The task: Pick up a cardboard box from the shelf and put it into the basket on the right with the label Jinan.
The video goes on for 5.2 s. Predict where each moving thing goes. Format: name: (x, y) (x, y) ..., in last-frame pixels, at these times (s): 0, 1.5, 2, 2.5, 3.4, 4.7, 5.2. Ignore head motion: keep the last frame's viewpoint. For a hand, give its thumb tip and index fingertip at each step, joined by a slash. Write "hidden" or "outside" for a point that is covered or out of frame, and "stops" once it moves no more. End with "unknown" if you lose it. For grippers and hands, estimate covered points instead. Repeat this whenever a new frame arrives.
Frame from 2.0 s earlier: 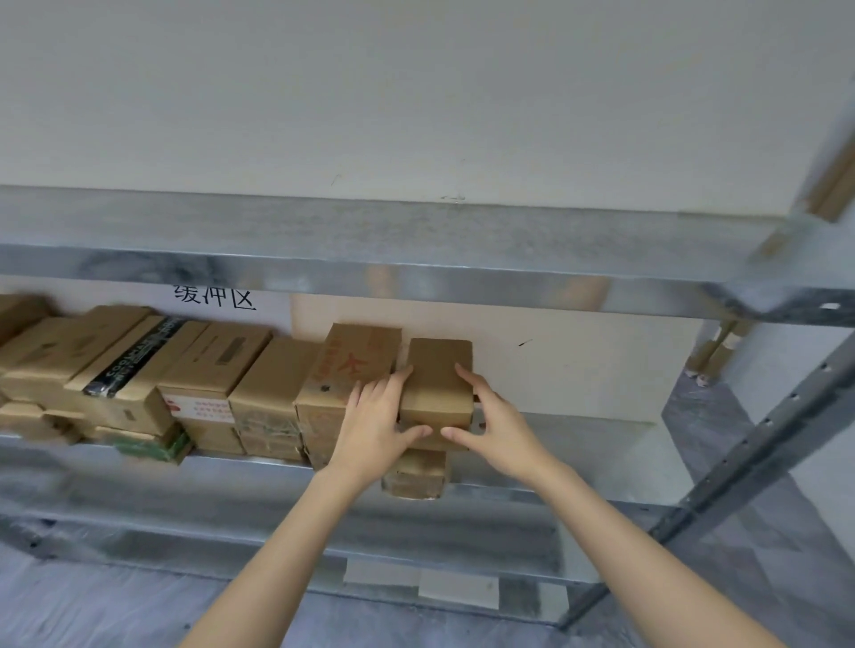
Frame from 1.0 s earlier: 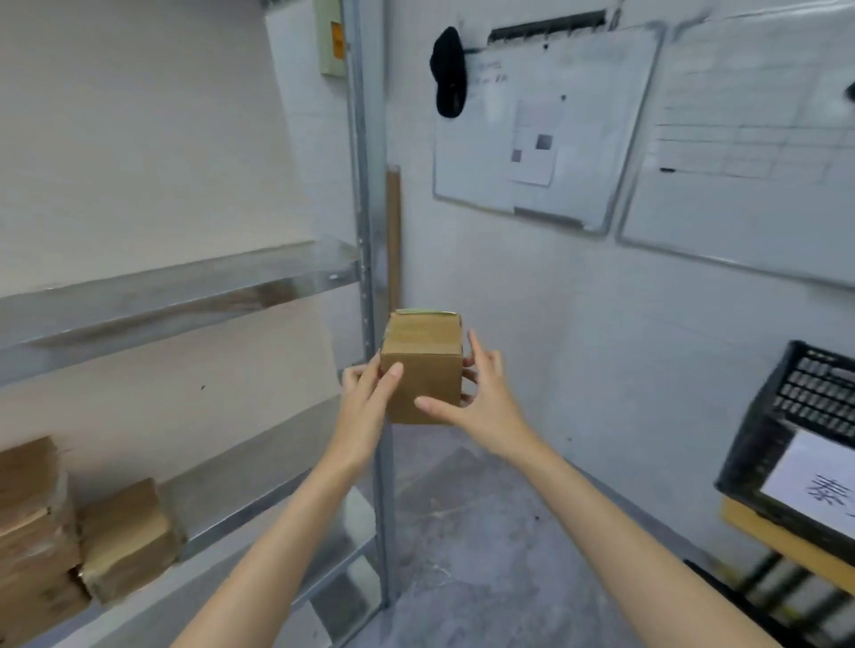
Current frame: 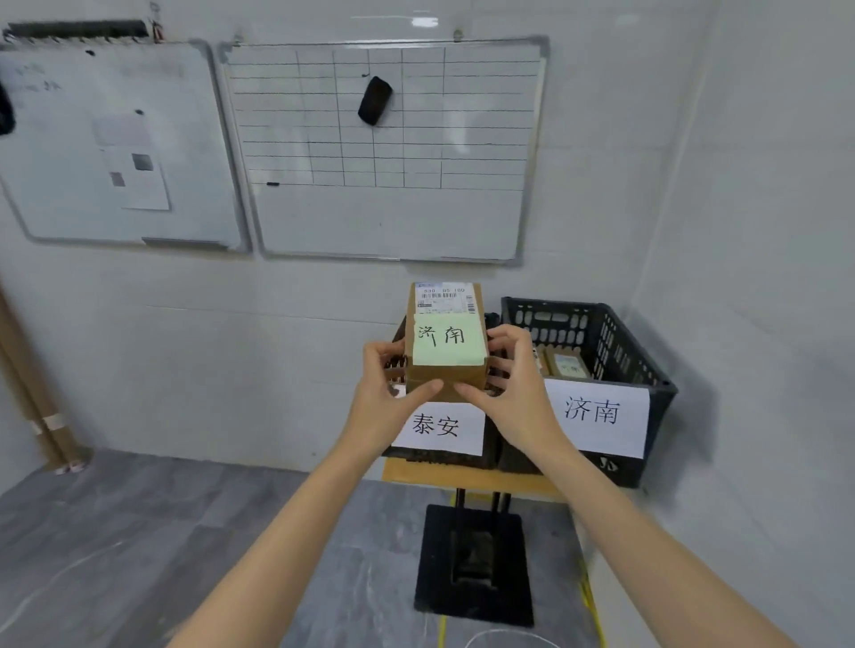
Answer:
oblong brown cardboard box with green Jinan note: (446, 337) (536, 300) (551, 335) (551, 375) (551, 396) stops
left hand: (442, 381)/(407, 349) (524, 325)/(513, 293) (513, 319)/(510, 307) (504, 323)/(501, 310) (550, 335)/(553, 333) (534, 398)/(555, 386) (533, 397)/(562, 396)
right hand: (455, 387)/(485, 332) (534, 327)/(548, 286) (566, 356)/(552, 316) (571, 380)/(545, 354) (577, 409)/(545, 377) (573, 401)/(544, 376) (581, 409)/(547, 378)

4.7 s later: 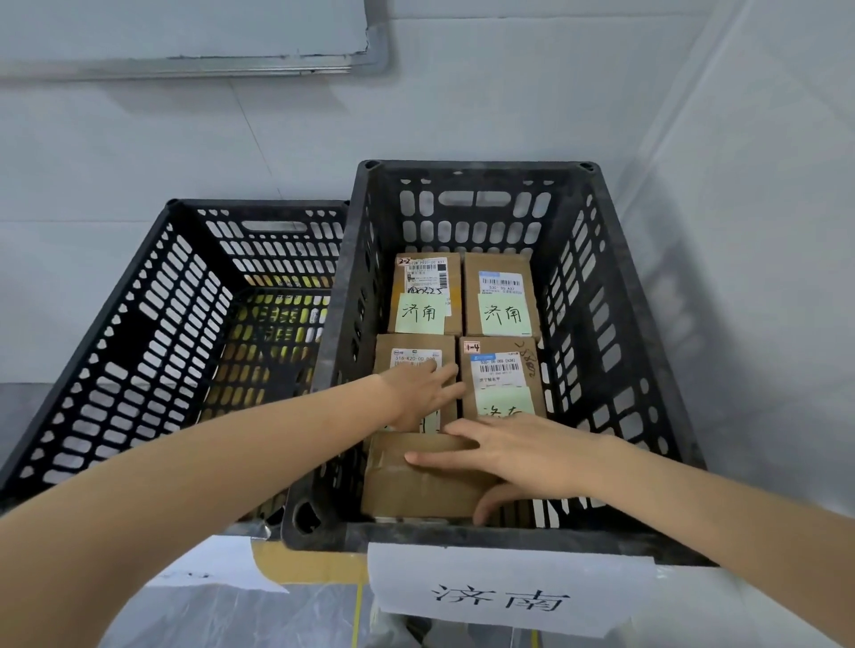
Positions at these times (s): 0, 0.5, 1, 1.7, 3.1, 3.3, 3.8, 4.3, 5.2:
left hand: (414, 418)/(460, 379) (412, 418)/(470, 403) (417, 430)/(471, 405) (410, 440)/(459, 409) (409, 441)/(461, 408) (410, 441)/(461, 408) (415, 433)/(460, 391) (441, 338)/(444, 323) outside
right hand: (465, 514)/(406, 445) (487, 503)/(414, 446) (496, 510)/(415, 451) (476, 498)/(401, 461) (475, 456)/(411, 474) (474, 455)/(410, 476) (478, 439)/(408, 443) (468, 391)/(453, 360) outside

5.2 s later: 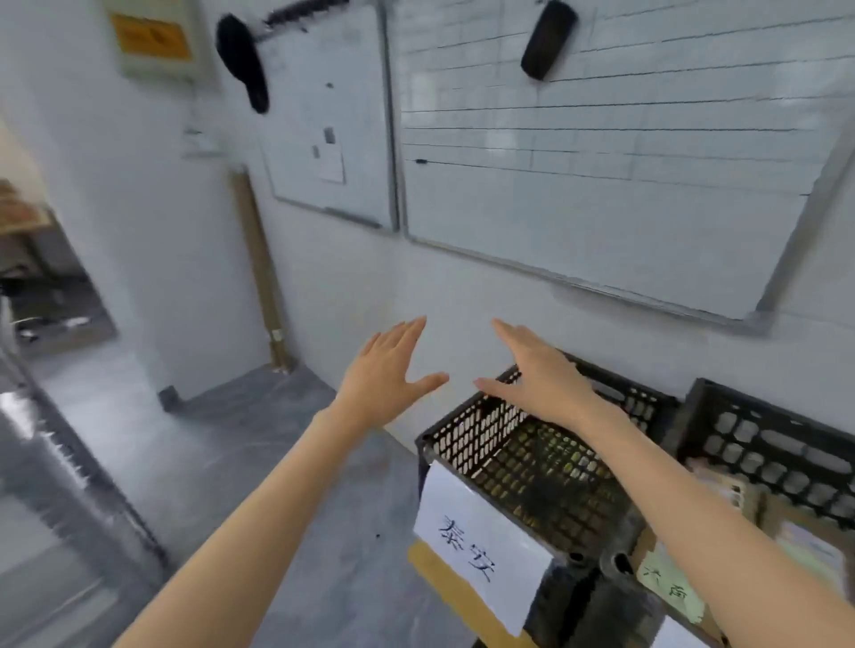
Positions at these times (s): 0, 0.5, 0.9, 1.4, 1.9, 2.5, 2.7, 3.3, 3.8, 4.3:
left hand: (447, 369)/(422, 310) outside outside outside outside outside outside outside outside outside
right hand: (472, 377)/(495, 315) outside outside outside outside outside outside outside outside outside/(20, 404)

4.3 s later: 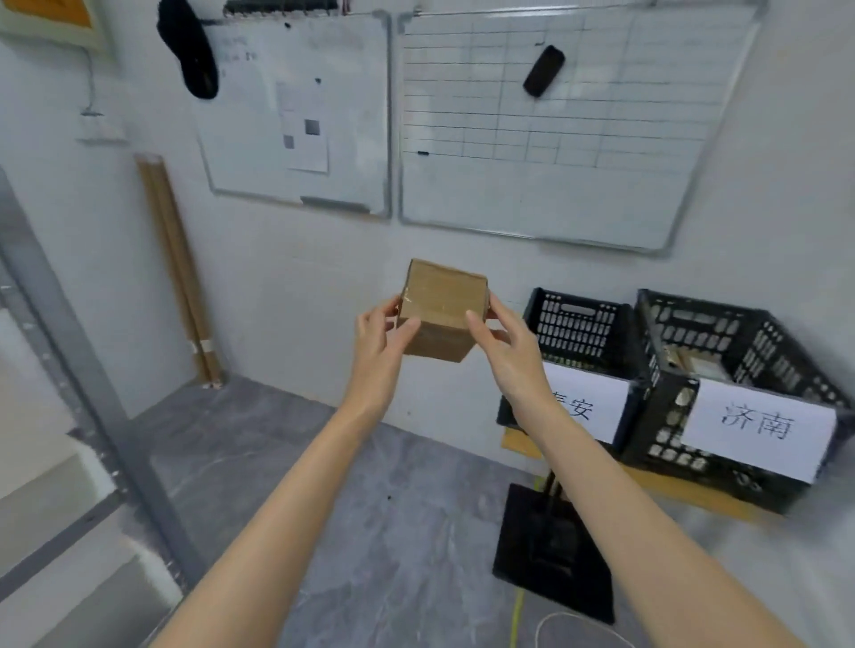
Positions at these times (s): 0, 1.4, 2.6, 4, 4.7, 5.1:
small taped cardboard box with green Jinan note: (442, 310) (779, 310) (767, 345) (779, 386) (765, 405) (763, 417)
left hand: (414, 314)/(404, 294) (765, 338)/(745, 295) (714, 355)/(713, 346) (693, 400)/(723, 416) stops
right hand: (469, 309)/(481, 286) (781, 341)/(813, 305) (779, 375)/(770, 323) (784, 397)/(748, 380) (794, 427)/(732, 399) (767, 440)/(725, 414)

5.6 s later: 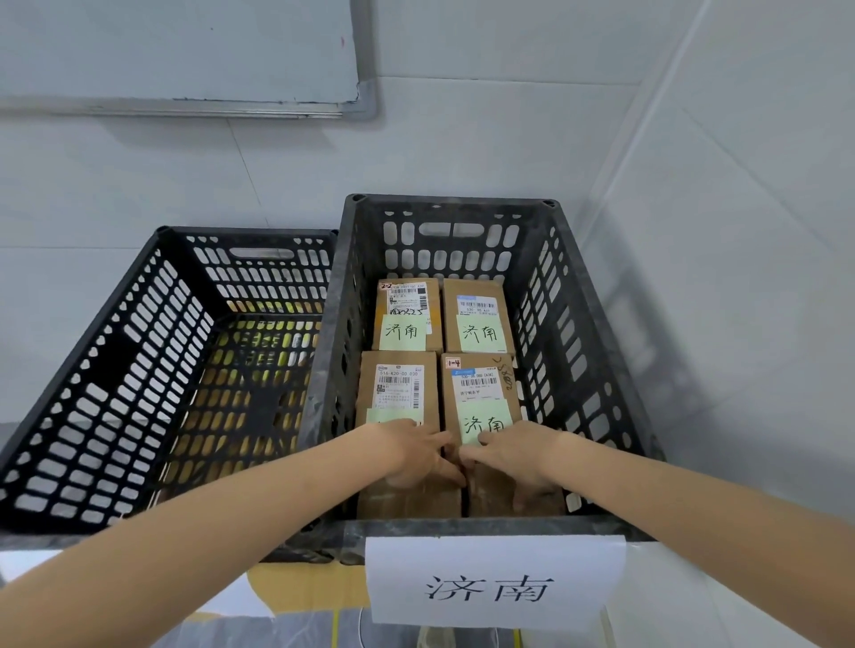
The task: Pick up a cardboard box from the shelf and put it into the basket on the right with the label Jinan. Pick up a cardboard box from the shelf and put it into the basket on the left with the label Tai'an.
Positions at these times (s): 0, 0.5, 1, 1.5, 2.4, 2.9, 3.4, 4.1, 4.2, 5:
left hand: (412, 465)/(470, 470) (417, 387)/(438, 385) (215, 382)/(184, 268) unknown
right hand: (518, 504)/(471, 460) (458, 427)/(459, 402) (241, 406)/(309, 262) unknown

